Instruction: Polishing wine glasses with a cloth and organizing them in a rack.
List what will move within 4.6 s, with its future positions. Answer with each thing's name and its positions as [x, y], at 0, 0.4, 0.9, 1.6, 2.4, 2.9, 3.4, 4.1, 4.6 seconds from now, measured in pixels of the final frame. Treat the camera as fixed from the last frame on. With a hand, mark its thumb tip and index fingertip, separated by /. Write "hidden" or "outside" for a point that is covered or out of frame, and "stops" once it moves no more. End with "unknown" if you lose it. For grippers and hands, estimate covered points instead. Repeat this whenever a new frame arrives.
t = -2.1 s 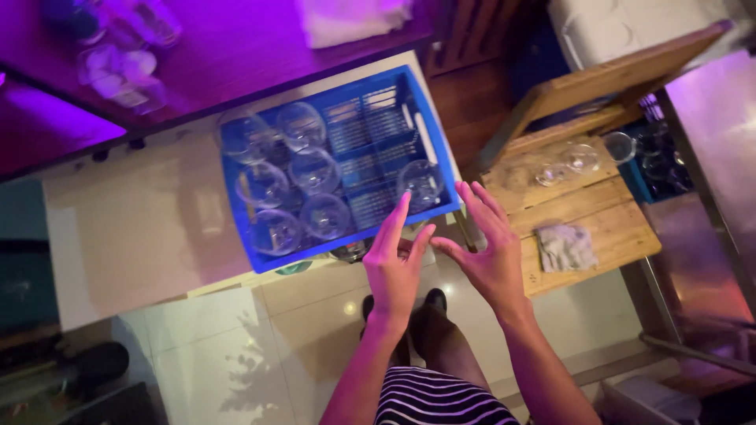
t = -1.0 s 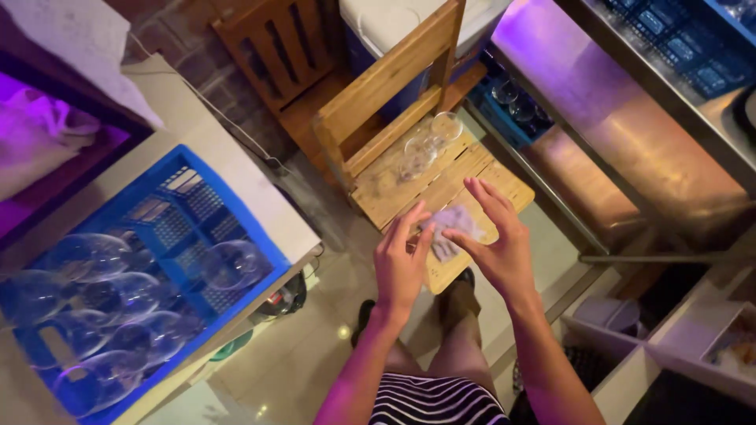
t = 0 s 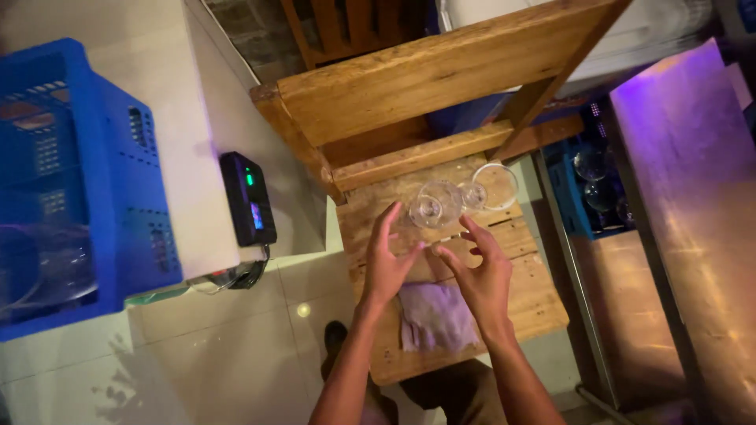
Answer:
clear stemmed glass: [435, 205] [437, 211] [433, 235] [366, 327] [289, 384] outside outside outside outside
small grey polishing cloth: [437, 316] [437, 316] [437, 316] [437, 316] [436, 337] outside [361, 402] [337, 395] [341, 391]
left hand: [424, 243]/[396, 202] [438, 238]/[417, 191] [441, 263]/[413, 207] [409, 351]/[355, 264] [355, 399]/[304, 303] outside/[289, 316] outside/[267, 389] [286, 350]/[270, 312] [233, 407]/[236, 333]
right hand: [437, 251]/[465, 214] [437, 242]/[464, 209] [433, 264]/[464, 233] [443, 315]/[454, 283] [431, 338]/[473, 317] outside outside outside/[279, 422] outside

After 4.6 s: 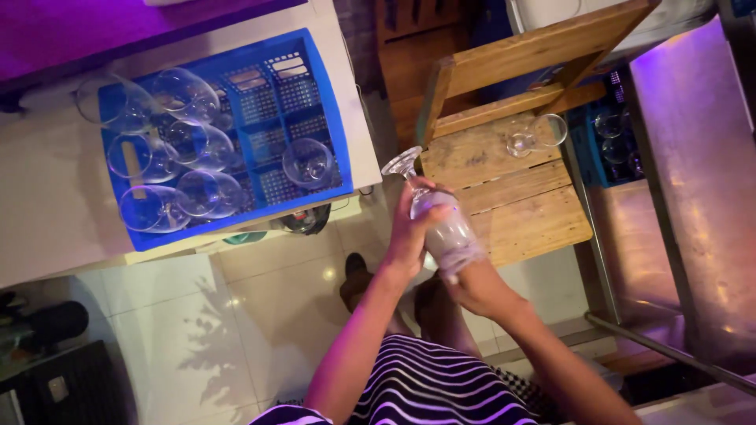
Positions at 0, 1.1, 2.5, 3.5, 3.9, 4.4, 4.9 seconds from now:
clear stemmed glass: [439, 222] [423, 206] [429, 191] [478, 200] [464, 193] [433, 174] [447, 172]
small grey polishing cloth: [454, 244] [454, 234] [487, 200] [521, 162] [482, 173] [469, 171] [484, 206]
left hand: [446, 210]/[431, 188] [423, 185]/[423, 174] [399, 167]/[412, 167] [470, 231]/[462, 225] [455, 226]/[452, 225] [472, 221]/[458, 188] [434, 217]/[423, 184]
right hand: [443, 274]/[438, 264] [480, 254]/[483, 216] [503, 210]/[487, 223] [548, 190]/[515, 166] [466, 205]/[481, 169] [477, 199]/[473, 177] [451, 213]/[473, 196]

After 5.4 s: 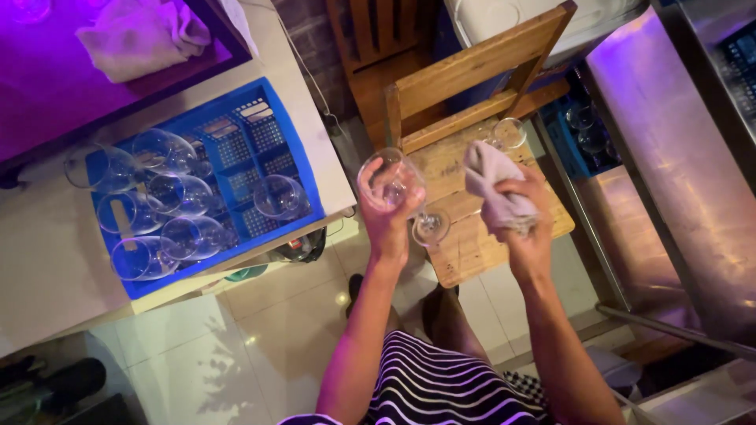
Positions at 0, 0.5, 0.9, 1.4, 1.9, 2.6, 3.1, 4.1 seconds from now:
clear stemmed glass: [397, 189] [418, 206] [441, 195] [436, 192] [392, 184] [409, 195] [414, 193] [448, 197]
small grey polishing cloth: [497, 189] [442, 223] [451, 221] [453, 216] [458, 215] [476, 211] [494, 197] [476, 204]
left hand: [419, 195]/[380, 161] [431, 235]/[418, 170] [455, 229]/[419, 165] [468, 215]/[414, 163] [377, 183]/[372, 159] [399, 191]/[405, 173] [433, 202]/[407, 162] [470, 214]/[443, 175]
right hand: [494, 217]/[498, 191] [423, 252]/[419, 229] [431, 242]/[431, 216] [438, 233]/[442, 219] [452, 239]/[465, 186] [504, 184]/[474, 184] [491, 193]/[493, 174] [476, 206]/[491, 187]

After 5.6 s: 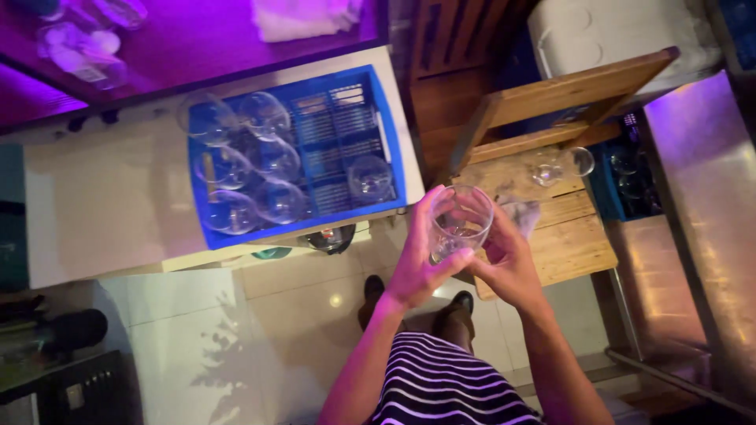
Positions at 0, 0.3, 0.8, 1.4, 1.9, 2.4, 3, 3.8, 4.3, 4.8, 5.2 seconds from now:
clear stemmed glass: [458, 222] [408, 223] [372, 150] [340, 105] [317, 85] [313, 75] [327, 69] [331, 75] stops
folded white towel: [307, 18] [307, 18] [307, 18] [307, 18] [307, 18] [307, 18] [307, 18] [307, 18] outside outside outside
left hand: [469, 253]/[440, 189] [414, 254]/[386, 180] [382, 186]/[337, 114] [355, 138]/[306, 80] [330, 116]/[283, 62] [329, 108]/[279, 60] [343, 89]/[293, 57] [346, 48]/[340, 37] [339, 11]/[308, 4] outside/[306, 13] [267, 21]/[251, 13]
right hand: [454, 258]/[476, 188] [409, 262]/[421, 176] [380, 195]/[382, 110] [354, 144]/[341, 68] [342, 115]/[312, 42] [337, 96]/[311, 40] [348, 96]/[338, 37] [385, 54]/[379, 21] outside [347, 20]/outside [309, 24]/outside

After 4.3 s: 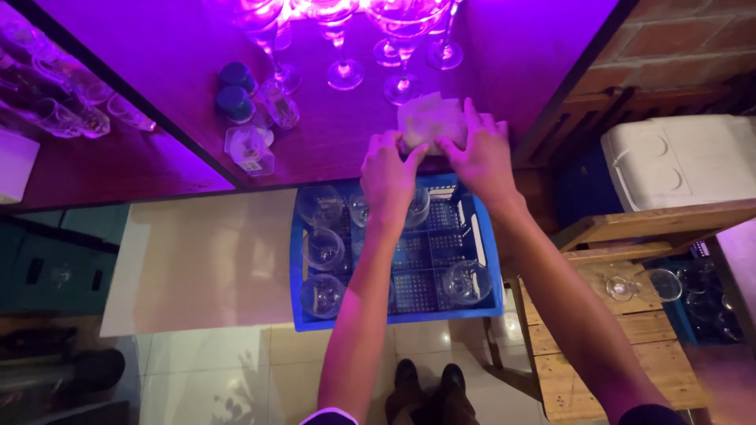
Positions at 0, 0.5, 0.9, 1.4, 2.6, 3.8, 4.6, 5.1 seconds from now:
folded white towel: [435, 124] [431, 128] [403, 139] [279, 164] [133, 117] [131, 146] [131, 146] hidden
left hand: [425, 148]/[398, 136] [411, 140]/[399, 148] [370, 155]/[358, 146] [266, 188]/[236, 155] [115, 129]/[60, 101] [210, 151]/[198, 123] [527, 262]/[536, 250] [735, 387]/[754, 379]
right hand: [440, 140]/[468, 97] [430, 156]/[454, 124] [407, 166]/[413, 117] [289, 189]/[287, 149] [134, 132]/[135, 95] [203, 158]/[206, 108] [556, 304]/[607, 274] outside

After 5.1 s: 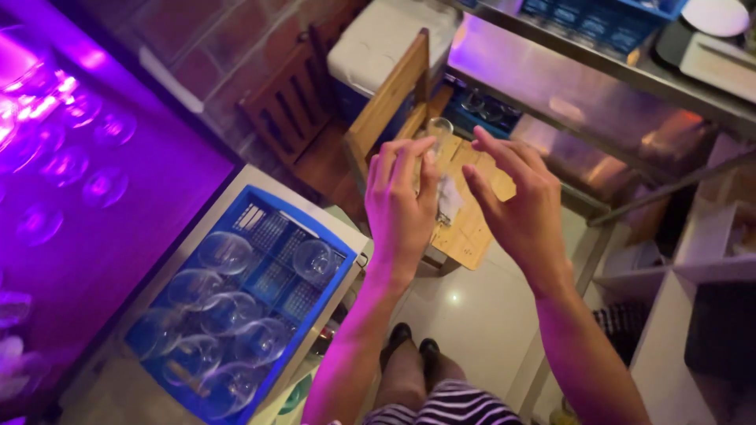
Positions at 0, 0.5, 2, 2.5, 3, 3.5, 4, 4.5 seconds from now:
clear stemmed glass: [437, 133] [437, 133] [437, 133] [437, 133] [432, 142] [433, 152] [428, 171] [435, 170]
small grey polishing cloth: [446, 198] [446, 198] [446, 198] [446, 198] [446, 198] [447, 196] [447, 193] [460, 161]
left hand: [429, 156]/[431, 141] [467, 124]/[471, 110] [457, 99]/[456, 92] [439, 145]/[421, 132] [440, 157]/[417, 142] [450, 154]/[419, 148] [444, 178]/[413, 168] [449, 181]/[418, 165]
right hand: [465, 167]/[478, 122] [497, 143]/[516, 100] [489, 90]/[486, 70] [456, 128]/[449, 111] [438, 152]/[430, 125] [455, 147]/[447, 130] [443, 201]/[436, 176] [464, 167]/[461, 150]

